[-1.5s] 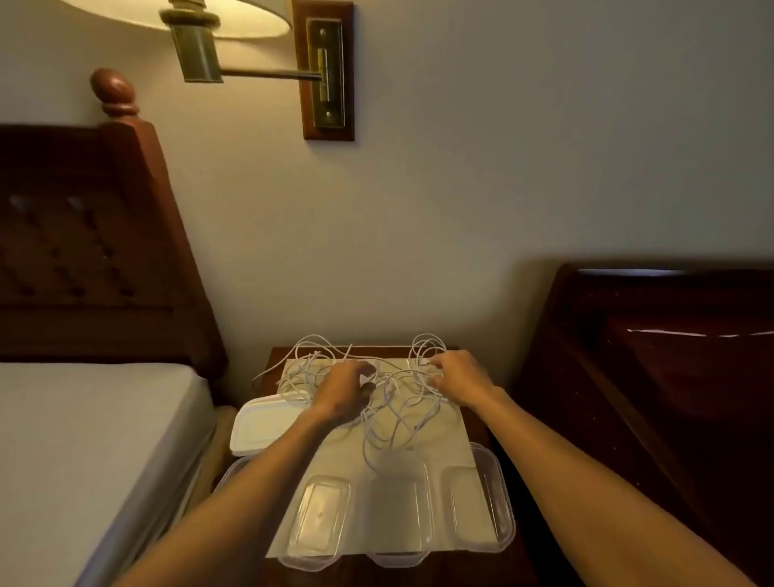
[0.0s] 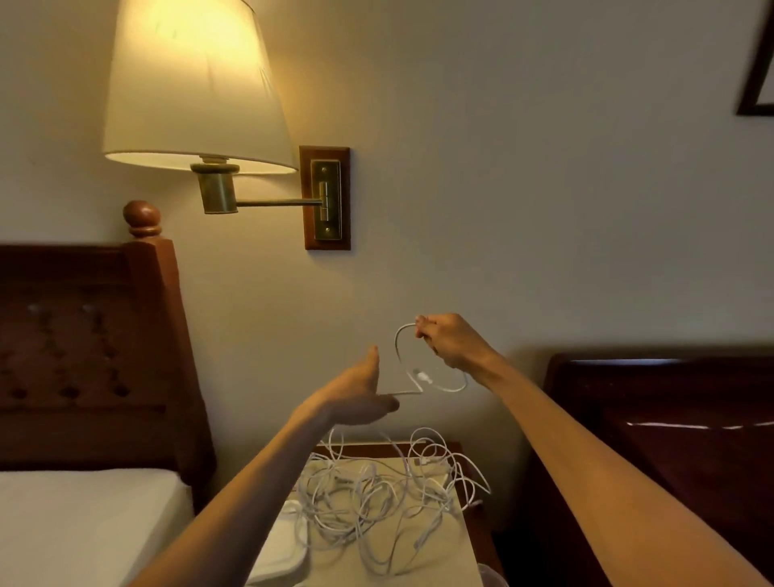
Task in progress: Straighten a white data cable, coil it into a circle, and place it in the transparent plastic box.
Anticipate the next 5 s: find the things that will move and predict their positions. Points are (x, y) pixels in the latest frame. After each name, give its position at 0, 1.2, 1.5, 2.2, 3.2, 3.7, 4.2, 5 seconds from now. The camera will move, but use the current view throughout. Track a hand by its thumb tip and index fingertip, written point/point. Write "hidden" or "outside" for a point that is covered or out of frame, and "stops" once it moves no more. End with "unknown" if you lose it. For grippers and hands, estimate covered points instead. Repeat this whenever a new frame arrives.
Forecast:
white data cable: (405, 363) (373, 334) (351, 278) (362, 318) (394, 318) (412, 324) (381, 326) (377, 318)
left hand: (397, 401)/(377, 346) (273, 277)/(266, 290) (319, 284)/(332, 287) (294, 283)/(306, 305) (301, 276)/(315, 285) (404, 322)/(408, 327) (308, 328)/(328, 337) (318, 293)/(325, 306)
right hand: (418, 313)/(415, 339) (479, 361)/(489, 390) (435, 333)/(439, 310) (417, 296)/(430, 324) (462, 340)/(465, 367) (425, 313)/(419, 338) (448, 324)/(445, 351) (440, 329)/(439, 355)

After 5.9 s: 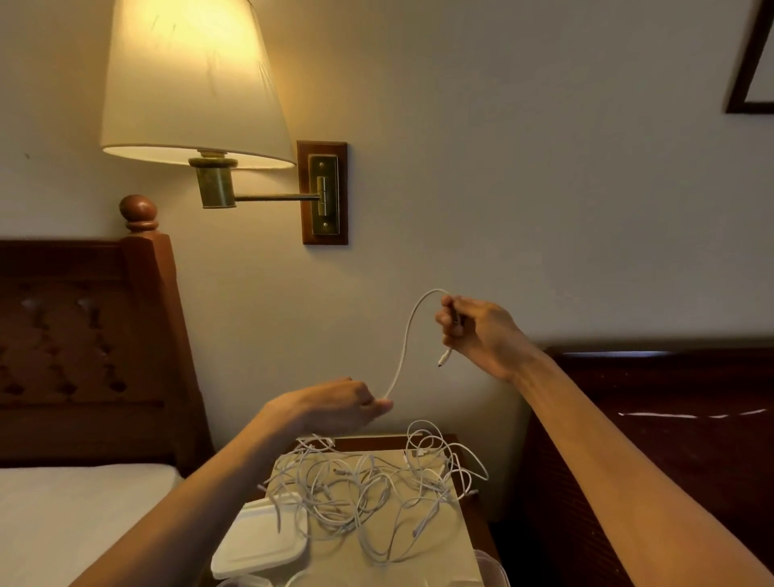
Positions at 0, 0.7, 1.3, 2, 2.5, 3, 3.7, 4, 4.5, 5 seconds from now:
white data cable: (403, 351) (424, 337) (402, 316) (419, 340) (407, 331) (434, 332) (424, 318) (441, 306) (423, 341) (429, 281)
left hand: (392, 399)/(357, 427) (417, 314)/(402, 344) (379, 314)/(382, 335) (423, 343)/(405, 378) (392, 297)/(390, 323) (440, 371)/(395, 397) (374, 315)/(374, 342) (436, 397)/(404, 432) (406, 319)/(382, 346) (385, 347)/(381, 376)
right hand: (452, 304)/(444, 307) (428, 325)/(407, 338) (431, 300)/(420, 312) (412, 314)/(397, 335) (426, 302)/(408, 322) (425, 296)/(412, 316) (440, 286)/(430, 301) (434, 267)/(425, 284) (417, 315)/(405, 342) (450, 243)/(439, 255)

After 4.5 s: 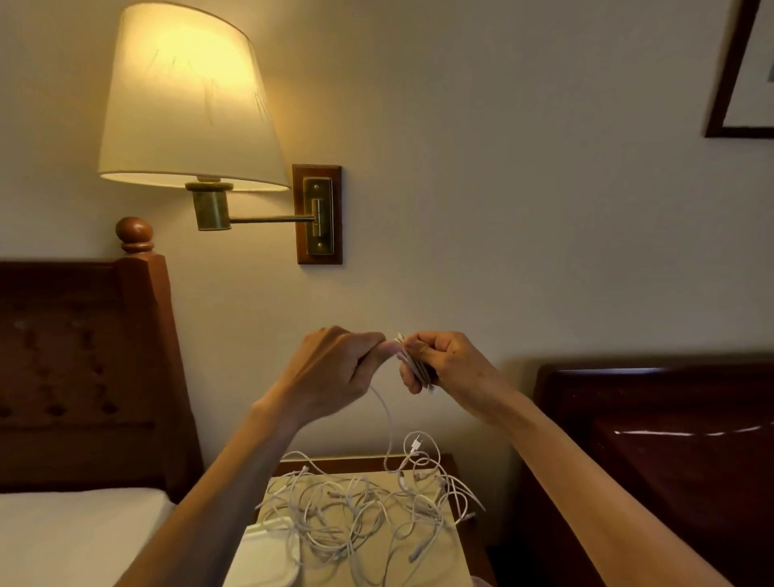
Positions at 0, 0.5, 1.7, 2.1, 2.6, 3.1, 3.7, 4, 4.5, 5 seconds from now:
white data cable: (414, 363) (419, 304) (417, 346) (400, 360) (431, 317) (407, 368) (405, 383) (412, 369) (416, 366) (396, 353)
left hand: (397, 342)/(373, 368) (377, 369)/(373, 398) (404, 379)/(384, 401) (379, 322)/(374, 343) (403, 407)/(395, 436) (411, 381)/(398, 411) (378, 369)/(382, 388) (380, 432)/(390, 436) (341, 387)/(354, 403) (362, 336)/(378, 349)
right hand: (408, 337)/(396, 364) (439, 267)/(428, 278) (407, 324)/(401, 345) (410, 331)/(389, 353) (438, 284)/(422, 298) (399, 355)/(396, 369) (402, 359)/(389, 378) (413, 343)/(398, 355) (427, 342)/(415, 355) (413, 329)/(404, 341)

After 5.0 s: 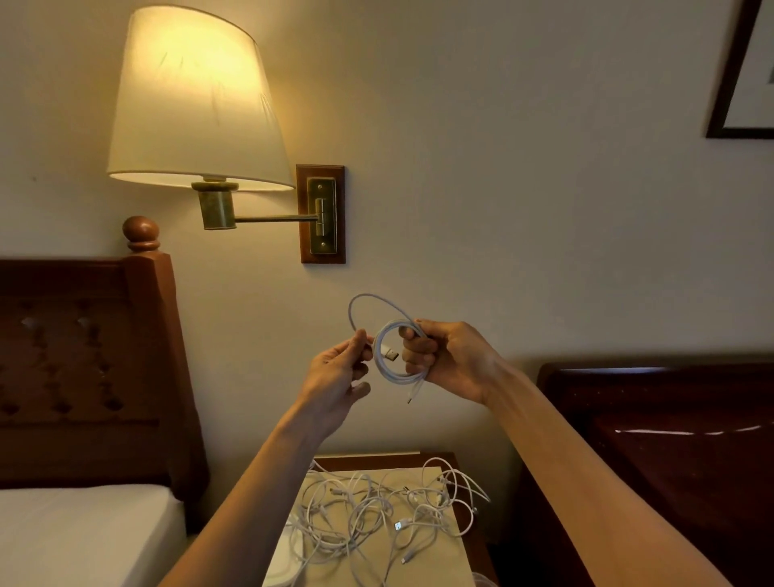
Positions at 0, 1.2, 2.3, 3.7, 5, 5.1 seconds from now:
white data cable: (399, 350) (392, 331) (368, 338) (368, 340) (378, 342) (378, 343)
left hand: (366, 333)/(381, 346) (405, 422)/(403, 418) (347, 304)/(345, 340) (350, 308)/(344, 339) (356, 313)/(355, 344) (354, 313)/(355, 345)
right hand: (416, 327)/(407, 338) (404, 300)/(392, 318) (393, 328)/(378, 328) (397, 349)/(401, 342) (405, 336)/(398, 335) (406, 336)/(396, 336)

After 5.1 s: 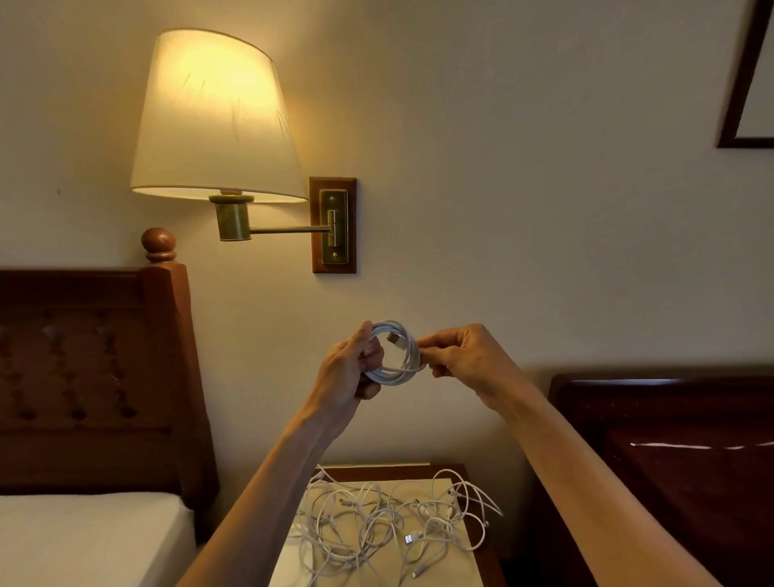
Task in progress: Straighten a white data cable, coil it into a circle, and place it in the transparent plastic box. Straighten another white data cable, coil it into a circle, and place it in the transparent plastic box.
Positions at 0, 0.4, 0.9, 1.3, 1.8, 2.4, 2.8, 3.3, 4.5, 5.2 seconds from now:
white data cable: (392, 353) (390, 357) (397, 360) (403, 374) (424, 439) outside outside outside outside outside
white data cable: hidden hidden hidden hidden hidden outside outside outside (388, 555) (391, 344)
left hand: (368, 324)/(369, 355) (364, 330)/(379, 355) (390, 360)/(384, 334) (395, 362)/(388, 351) (411, 424)/(405, 411) outside outside outside (379, 571)/(379, 569) (353, 321)/(361, 327)
right hand: (419, 347)/(409, 347) (412, 342)/(393, 347) (412, 347)/(403, 344) (406, 356)/(400, 353) (430, 417)/(423, 402) outside outside outside (386, 519)/(383, 515) (428, 355)/(423, 384)

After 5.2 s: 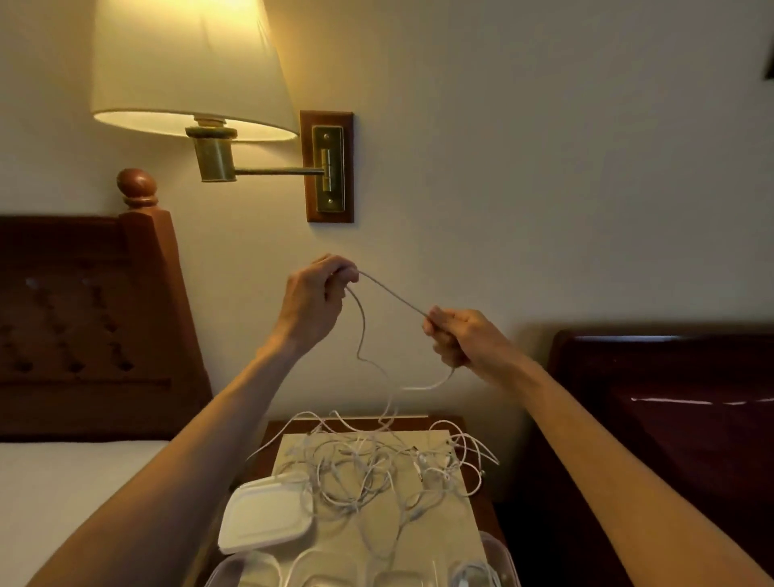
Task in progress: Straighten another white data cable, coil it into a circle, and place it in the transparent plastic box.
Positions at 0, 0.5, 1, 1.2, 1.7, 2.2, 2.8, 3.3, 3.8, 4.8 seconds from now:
white data cable: (389, 292) (402, 312) (414, 303) (387, 302) (416, 297) (376, 289) (396, 311) (380, 284) (450, 356) (438, 316)
left hand: (349, 269)/(357, 276) (329, 358)/(335, 339) (369, 287)/(383, 300) (300, 257)/(311, 273) (406, 301)/(414, 315) (286, 241)/(294, 256) (357, 373)/(358, 394) (361, 340)/(361, 355) (437, 373)/(409, 390) (427, 292)/(422, 312)
right hand: (430, 306)/(424, 337) (460, 303)/(454, 333) (440, 315)/(439, 344) (459, 328)/(462, 356) (424, 277)/(427, 314) (466, 321)/(472, 351) (472, 237)/(455, 246) (462, 262)/(444, 277) (440, 277)/(427, 300) (438, 299)/(421, 327)

